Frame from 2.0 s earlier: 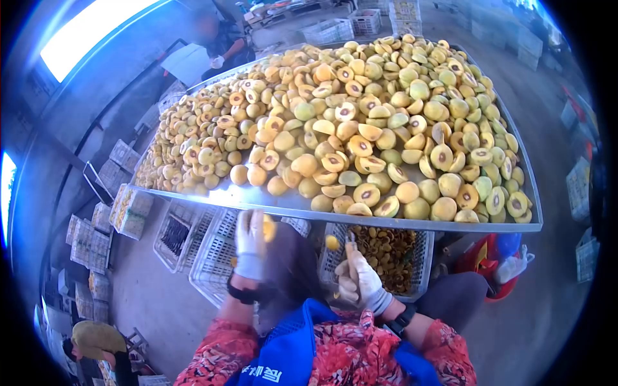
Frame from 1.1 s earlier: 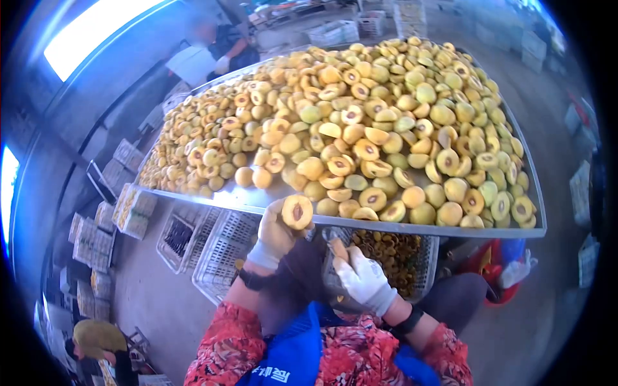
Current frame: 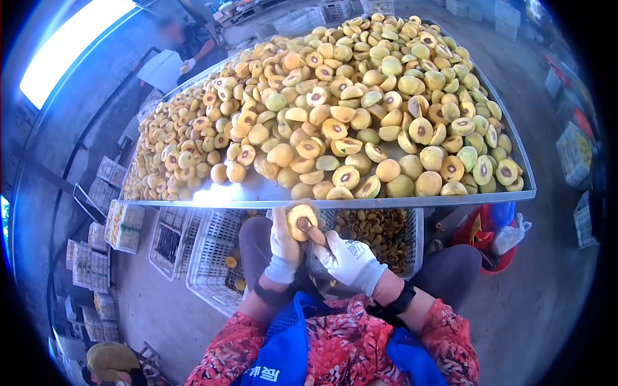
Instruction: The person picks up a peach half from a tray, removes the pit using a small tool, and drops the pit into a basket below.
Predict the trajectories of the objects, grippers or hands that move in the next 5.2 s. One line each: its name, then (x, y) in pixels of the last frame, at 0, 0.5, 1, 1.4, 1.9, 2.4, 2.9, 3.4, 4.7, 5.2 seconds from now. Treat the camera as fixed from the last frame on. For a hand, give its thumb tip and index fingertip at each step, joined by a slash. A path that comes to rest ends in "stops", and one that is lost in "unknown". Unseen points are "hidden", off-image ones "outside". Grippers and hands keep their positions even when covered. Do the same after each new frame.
wooden-handled pitting tool: (313, 232) (319, 237) (323, 238) (324, 231) (312, 250) (329, 234) (317, 224) (321, 230) (336, 240) (334, 236)
yellow peach half: (301, 221) (304, 230) (308, 233) (311, 213) (288, 212) hidden hidden hidden hidden hidden
yellow peach half: (267, 168) (267, 168) (267, 168) (267, 168) (267, 168) (270, 150) (304, 212) (308, 219) (223, 238) hidden
left hand: (273, 206)/(306, 201) (287, 203)/(313, 219) (291, 202)/(314, 221) (309, 213)/(303, 195) (265, 198)/(291, 197) (280, 168)/(271, 143) (288, 191)/(310, 199) (285, 200)/(312, 204) (218, 198)/(205, 194) (232, 181)/(215, 164)
right hand: (318, 247)/(329, 243) (325, 248)/(337, 245) (328, 252)/(339, 247) (324, 238)/(323, 250) (320, 256)/(313, 271) (332, 232)/(322, 255) (320, 238)/(330, 238) (324, 242)/(334, 244) (338, 232)/(332, 263) (333, 238)/(331, 257)

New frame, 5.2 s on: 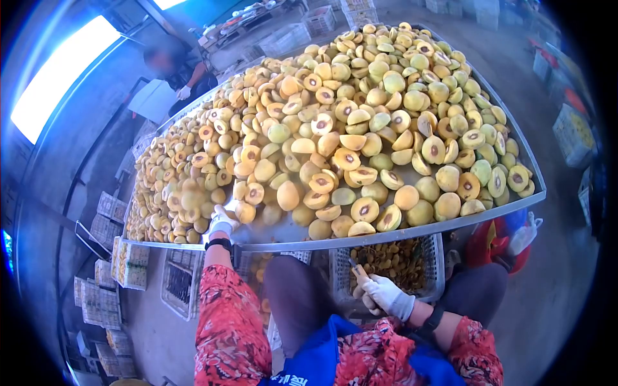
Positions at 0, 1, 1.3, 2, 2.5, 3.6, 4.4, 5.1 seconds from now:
wooden-handled pitting tool: (359, 272) (339, 274) (341, 274) (354, 262) (346, 272) (359, 276) (382, 216) (362, 230)
yellow peach half: (233, 209) (326, 264) (328, 264) (330, 252) (327, 256) (240, 281) hidden hidden
yellow peach half: (245, 213) (245, 213) (245, 213) (245, 213) (245, 213) (245, 213) (352, 229) (333, 213)
left hand: (242, 221)/(221, 204) (301, 255)/(321, 240) (304, 253)/(322, 242) (332, 265)/(317, 237) (315, 252)/(313, 237) (240, 231)/(218, 220) (355, 242)/(349, 207) (317, 218)/(331, 190)
right hand: (360, 275)/(359, 292) (347, 285)/(358, 277) (348, 288)/(357, 281) (354, 273)/(353, 280) (350, 284)/(350, 282) (361, 272)/(353, 297) (372, 225)/(367, 234) (364, 245)/(372, 241)

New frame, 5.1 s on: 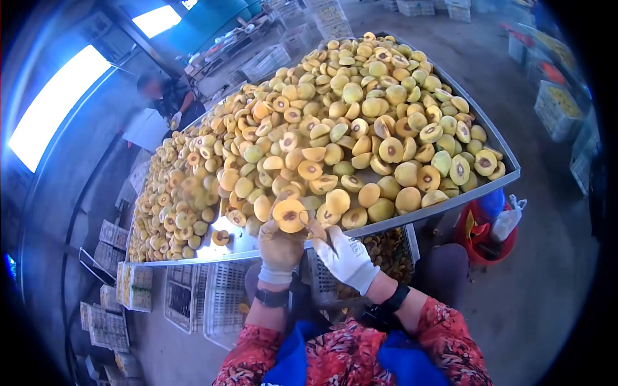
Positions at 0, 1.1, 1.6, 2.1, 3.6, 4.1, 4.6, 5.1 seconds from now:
wooden-handled pitting tool: (315, 228) (319, 242) (319, 250) (318, 253) (315, 262) (323, 261) (305, 278) (329, 258)
yellow peach half: (290, 215) (306, 231) (306, 241) (307, 241) (308, 249) (316, 250) (295, 258) (223, 285)
left hand: (273, 220)/(285, 196) (278, 217)/(298, 209) (285, 222)/(302, 220) (292, 243)/(291, 223) (294, 241)/(301, 232) (301, 242)/(309, 231) (270, 246)/(296, 244) (199, 249)/(189, 247)
right hand: (317, 240)/(328, 238) (322, 255)/(334, 251) (325, 262)/(339, 254) (317, 265)/(316, 269) (316, 279)/(323, 272) (321, 266)/(325, 282) (306, 284)/(312, 268) (325, 259)/(327, 273)

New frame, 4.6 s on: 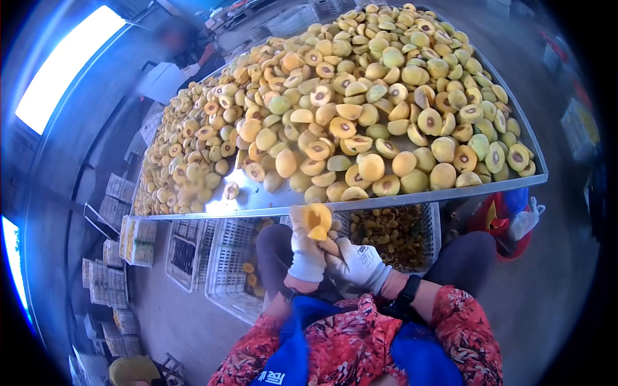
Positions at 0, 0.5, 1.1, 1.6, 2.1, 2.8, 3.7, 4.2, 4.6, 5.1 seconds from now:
wooden-handled pitting tool: (328, 245) (352, 225) (321, 226) (331, 233) (333, 240) (364, 234) (368, 208) (359, 221) (349, 236) (359, 227)
yellow peach half: (317, 221) (233, 244) hidden hidden hidden hidden hidden hidden hidden hidden
yellow peach half: (254, 172) (254, 172) (261, 196) (320, 225) (324, 229) hidden hidden hidden hidden hidden
yellow peach half: (273, 180) (273, 180) (273, 180) (273, 180) (273, 180) (273, 180) (338, 192) (334, 201) (303, 205) hidden
yellow peach half: (300, 180) (300, 180) (300, 180) (300, 180) (300, 180) (300, 180) hidden hidden hidden (312, 170)
left hand: (294, 206)/(322, 206) (210, 203)/(200, 200) (260, 187)/(259, 180) (299, 206)/(317, 203) (310, 212)/(322, 209) (258, 201)/(239, 189) (354, 191)/(359, 168) (336, 182)/(350, 184) (298, 190)/(312, 186) (319, 168)/(301, 175)
right hand: (329, 251)/(336, 234) (349, 226)/(347, 241) (323, 237)/(333, 236) (335, 248)/(348, 245) (339, 248)/(339, 264) (368, 229)/(353, 255) (370, 221)/(375, 222) (360, 225)/(356, 240) (351, 240)/(346, 257) (361, 229)/(353, 249)

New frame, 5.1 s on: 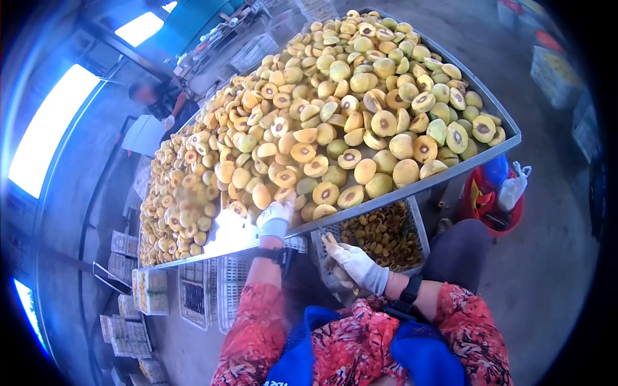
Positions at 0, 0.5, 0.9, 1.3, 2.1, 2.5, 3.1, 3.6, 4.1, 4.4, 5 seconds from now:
wooden-handled pitting tool: (328, 240) (328, 225) (318, 229) (319, 231) (321, 237) (314, 251) (315, 270) (343, 236) (316, 238) (312, 238) (308, 253)
yellow peach half: (285, 197) (296, 202) (302, 220) (307, 221) (306, 226) (308, 237) (277, 234) hidden hidden hidden hidden
yellow peach half: hidden hidden (278, 208) (278, 208) (278, 208) (278, 208) (278, 208) (279, 203) (278, 218) (299, 229) (294, 230)
left hand: (290, 194)/(278, 203) (297, 195)/(290, 189) (280, 210)/(297, 199) (283, 214)/(299, 205) (296, 226)/(294, 208) (284, 220)/(309, 218) (251, 230)/(272, 222) (284, 208)/(273, 196) (259, 206)/(276, 202) (275, 218)/(296, 212) (269, 220)/(295, 215)
right hand: (330, 242)/(328, 262) (328, 236)/(333, 243) (322, 241)/(334, 241) (323, 243)/(335, 241) (324, 246)/(323, 252) (319, 257)/(317, 268) (322, 274)/(330, 265) (344, 242)/(355, 242) (322, 248)/(332, 245) (317, 250)/(329, 246) (316, 255)/(318, 273)

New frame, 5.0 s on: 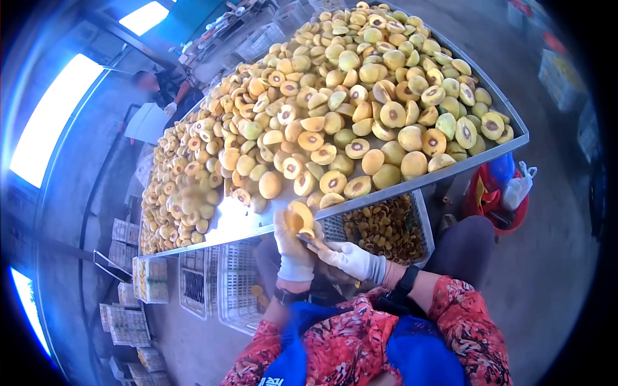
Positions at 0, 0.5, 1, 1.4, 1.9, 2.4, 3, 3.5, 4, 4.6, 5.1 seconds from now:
wooden-handled pitting tool: (314, 242) (339, 233) (320, 222) (320, 226) (321, 236) (335, 244) (321, 235) (311, 237) (319, 239) (321, 237) (333, 229)
yellow peach half: (270, 184) (270, 184) (283, 199) (306, 212) (315, 224) (235, 259) hidden hidden hidden hidden hidden
yellow peach half: (241, 197) (241, 197) (241, 197) (241, 197) (241, 197) (241, 197) (246, 203) (300, 232) (307, 231) (310, 228) (305, 221)
left hand: (274, 208)/(301, 203) (272, 191)/(249, 175) (265, 192)/(278, 181) (288, 210)/(297, 192) (297, 206)/(313, 204) (223, 222)/(217, 222) (247, 197)/(239, 195) (281, 220)/(292, 215) (287, 220)/(301, 217) (292, 218)/(303, 213) (283, 212)/(301, 203)
right hand: (322, 245)/(323, 263) (339, 231)/(334, 254) (324, 232)/(331, 233) (323, 236)/(333, 235) (327, 243)/(331, 263) (337, 235)/(336, 266) (323, 241)/(330, 246) (316, 247)/(327, 244) (322, 248)/(330, 253) (326, 244)/(330, 249) (334, 235)/(332, 246)

